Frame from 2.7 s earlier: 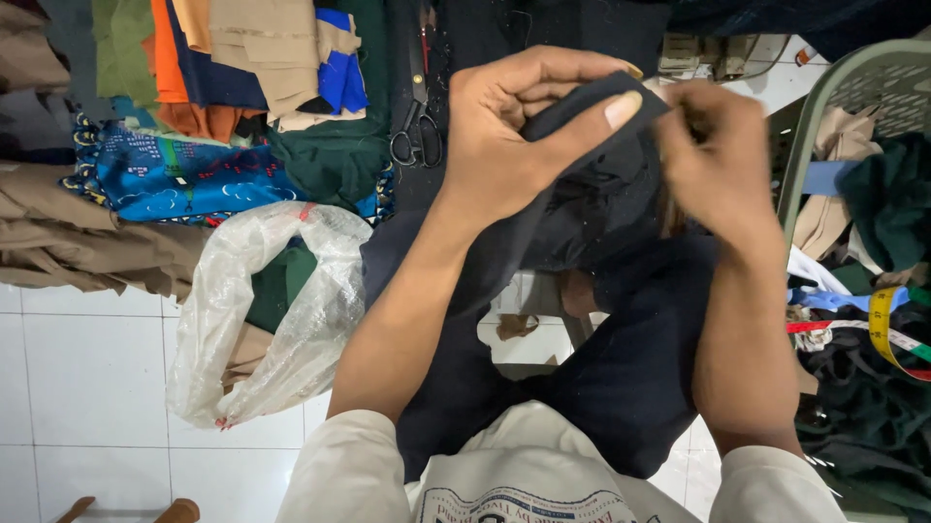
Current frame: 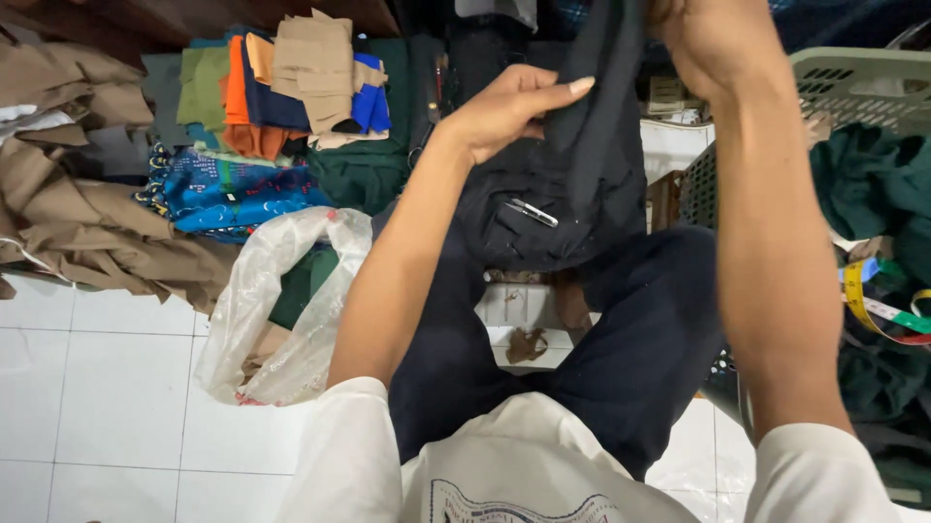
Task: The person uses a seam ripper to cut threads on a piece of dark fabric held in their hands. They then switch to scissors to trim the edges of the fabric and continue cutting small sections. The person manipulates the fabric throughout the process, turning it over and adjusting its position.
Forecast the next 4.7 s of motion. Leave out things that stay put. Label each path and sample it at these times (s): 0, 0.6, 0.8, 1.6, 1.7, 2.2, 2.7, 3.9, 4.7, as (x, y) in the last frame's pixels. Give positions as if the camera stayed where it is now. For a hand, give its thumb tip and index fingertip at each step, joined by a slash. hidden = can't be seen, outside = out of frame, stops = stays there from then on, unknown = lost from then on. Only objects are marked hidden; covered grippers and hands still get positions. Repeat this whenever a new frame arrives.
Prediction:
dark fabric piece: (599, 94) (581, 69) (591, 65) (599, 89) (599, 89) (604, 76) (607, 74) (598, 78) (598, 78)
dark fabric piece: hidden hidden hidden hidden hidden hidden hidden (522, 180) (494, 176)
left hand: (586, 78)/(574, 107) (550, 24)/(524, 36) (560, 22)/(519, 38) (559, 121)/(550, 111) (558, 126)/(550, 114) (560, 107)/(562, 97) (575, 102)/(567, 92) (529, 183)/(529, 169) (511, 157)/(515, 163)

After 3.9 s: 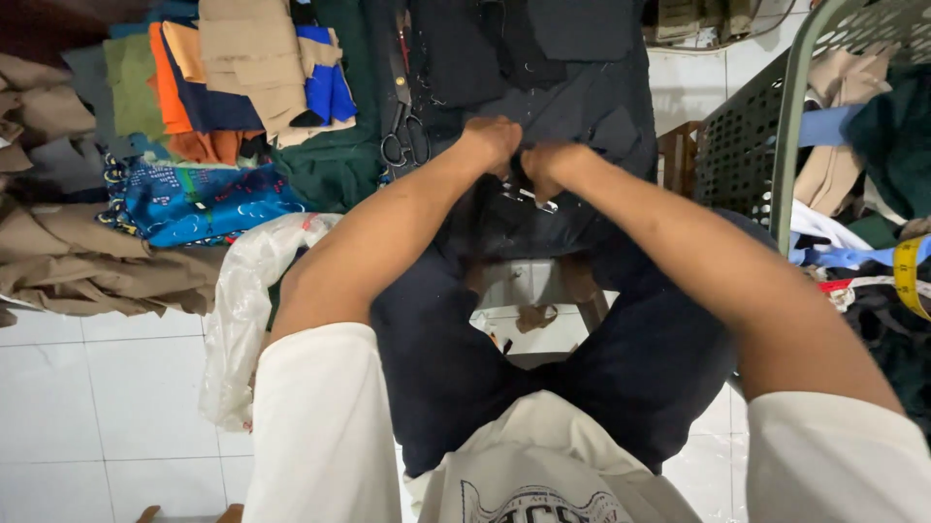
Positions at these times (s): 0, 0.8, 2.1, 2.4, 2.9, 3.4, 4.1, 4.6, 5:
dark fabric piece: (502, 163) (464, 175) (536, 78) (539, 67) (560, 27) (554, 27) (549, 65) (544, 57) (556, 50)
small thread snips: (532, 199) (530, 207) hidden (622, 73) (642, 48) (648, 42) outside outside outside
left hand: (510, 166)/(509, 149) (481, 151)/(488, 156) unknown
right hand: (534, 202)/(537, 177) (525, 221)/(528, 177) outside/(618, 10) outside/(604, 14) outside outside outside (559, 6)/outside outside

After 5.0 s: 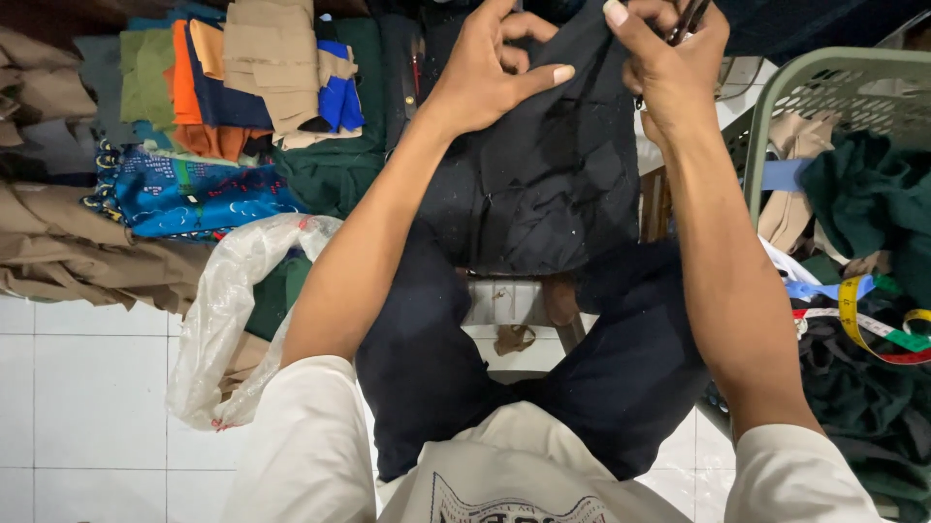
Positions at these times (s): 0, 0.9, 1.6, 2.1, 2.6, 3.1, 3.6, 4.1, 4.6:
small thread snips: (684, 26) (685, 18) (669, 27) (667, 25) (668, 76) (697, 87) (700, 90) (705, 88) (723, 82)
left hand: (565, 69)/outside (555, 96)/(523, 93) (572, 107)/(589, 35) (581, 118)/(604, 82) (596, 114)/(605, 30) (589, 114)/(598, 38) (594, 102)/(598, 35) (598, 112)/(603, 38) (603, 121)/(610, 32)
right hand: (617, 15)/(639, 34) (638, 13)/outside (614, 15)/(601, 2) (616, 21)/(605, 2) (595, 98)/(609, 109) (610, 106)/(623, 106) (616, 102)/(627, 103) (624, 105)/(630, 104) (632, 91)/(640, 92)

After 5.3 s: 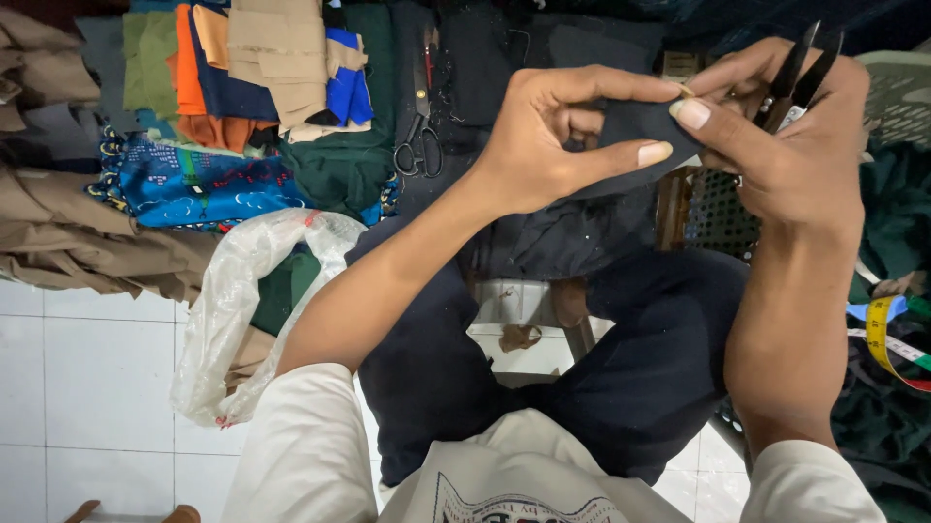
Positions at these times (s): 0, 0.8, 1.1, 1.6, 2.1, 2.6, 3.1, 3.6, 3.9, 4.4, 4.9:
small thread snips: (794, 84) (784, 84) (767, 92) (717, 144) (691, 139) (690, 131) (689, 123) stops
left hand: (663, 150)/(669, 92) (656, 132)/(669, 92) (646, 144)/(658, 91) (644, 148)/(655, 93) (651, 159)/(668, 94) (652, 150)/(666, 82) (656, 148)/(666, 77) (659, 149)/(667, 74) stops
right hand: (685, 105)/(691, 92) (681, 123)/(693, 75) (712, 126)/(692, 86) (712, 169)/(667, 123) (703, 152)/(667, 128) (695, 138)/(671, 119) (695, 133)/(679, 116) (689, 127)/(676, 112) (691, 124)/(679, 108) (691, 126)/(678, 112) (686, 125)/(678, 116)

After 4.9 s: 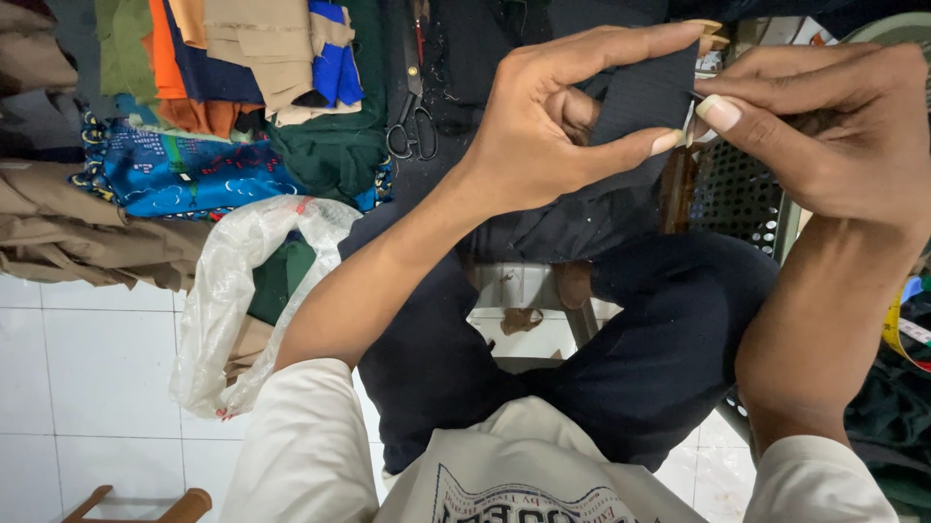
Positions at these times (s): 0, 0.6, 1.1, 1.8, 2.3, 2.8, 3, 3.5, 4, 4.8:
left hand: (674, 129)/(684, 37) (675, 130)/(689, 36) (675, 131)/(689, 40) (676, 132)/(690, 40) (680, 135)/(693, 43) (681, 136)/(695, 43) (681, 135)/(694, 40) (682, 135)/(693, 41) (682, 137)/(698, 42) (687, 141)/(700, 49)
right hand: (701, 100)/(692, 90) (698, 99)/(690, 98) (699, 97)/(692, 106) (710, 101)/(690, 93) (702, 105)/(691, 114) stops

